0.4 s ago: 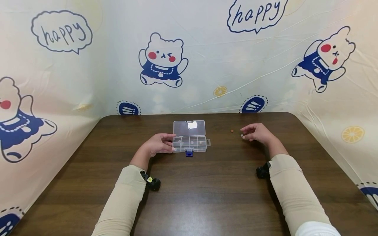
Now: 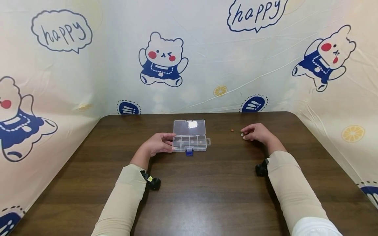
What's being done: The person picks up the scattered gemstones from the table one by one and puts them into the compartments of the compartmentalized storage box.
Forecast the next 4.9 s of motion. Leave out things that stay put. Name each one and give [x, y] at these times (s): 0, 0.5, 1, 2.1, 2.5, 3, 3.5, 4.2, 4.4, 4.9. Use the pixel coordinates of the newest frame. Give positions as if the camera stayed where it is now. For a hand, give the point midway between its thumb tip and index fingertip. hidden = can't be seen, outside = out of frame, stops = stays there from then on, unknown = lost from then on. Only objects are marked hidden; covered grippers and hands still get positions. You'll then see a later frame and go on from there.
pale translucent gemstone: [242, 134] [241, 135] [241, 136] [237, 133] [233, 133] [230, 134] [223, 134] [212, 135] [209, 135] [202, 137]
right hand: [237, 135] [237, 136] [236, 136] [231, 134] [227, 134] [224, 135] [217, 135] [207, 136] [204, 136] [196, 137]

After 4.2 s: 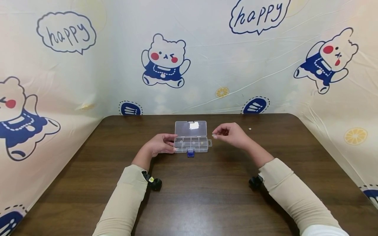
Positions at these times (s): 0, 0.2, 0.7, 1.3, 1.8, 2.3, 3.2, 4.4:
pale translucent gemstone: [214, 136] [211, 136] [203, 138] [194, 137] [188, 139] [186, 142] hidden hidden
right hand: [209, 137] [206, 137] [197, 138] [187, 138] [182, 140] [181, 143] [191, 137] [205, 134]

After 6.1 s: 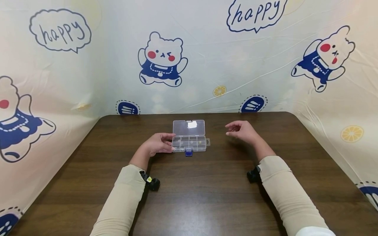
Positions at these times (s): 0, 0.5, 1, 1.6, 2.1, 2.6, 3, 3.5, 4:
orange gemstone: [231, 131] [231, 131] [231, 131] [231, 131] [231, 131] [232, 130] [230, 129] [227, 129] [224, 131]

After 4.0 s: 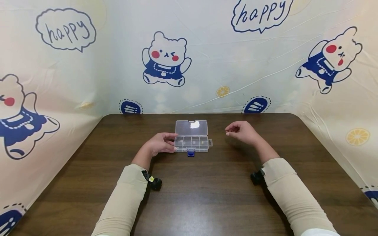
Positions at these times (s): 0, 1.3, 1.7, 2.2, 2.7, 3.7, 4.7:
orange gemstone: [227, 132] [209, 137] [205, 137] [201, 136] [198, 137] [196, 141] [198, 147]
right hand: [221, 133] [205, 138] [200, 138] [195, 138] [192, 138] [190, 142] [203, 136]

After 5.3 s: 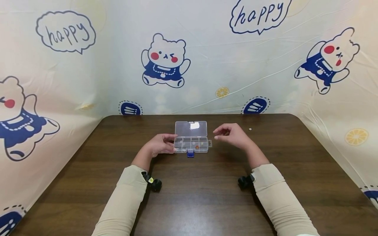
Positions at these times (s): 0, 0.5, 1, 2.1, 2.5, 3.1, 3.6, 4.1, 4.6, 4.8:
right hand: [209, 136] [216, 135] [222, 137] [236, 132] [241, 130] [247, 130] stops

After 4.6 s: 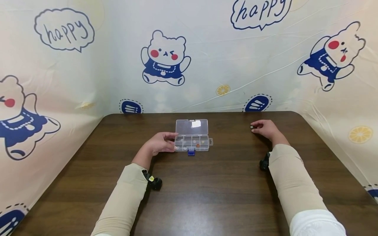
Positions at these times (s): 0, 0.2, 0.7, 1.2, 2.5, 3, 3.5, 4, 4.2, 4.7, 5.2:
white gemstone: [252, 127] [252, 127] [251, 129] [252, 129] [241, 127] [236, 130] [230, 133] [226, 135] [224, 135] [219, 136] [213, 136]
right hand: [247, 128] [246, 129] [246, 130] [246, 129] [235, 127] [231, 130] [225, 133] [220, 135] [218, 136] [213, 136] [208, 137]

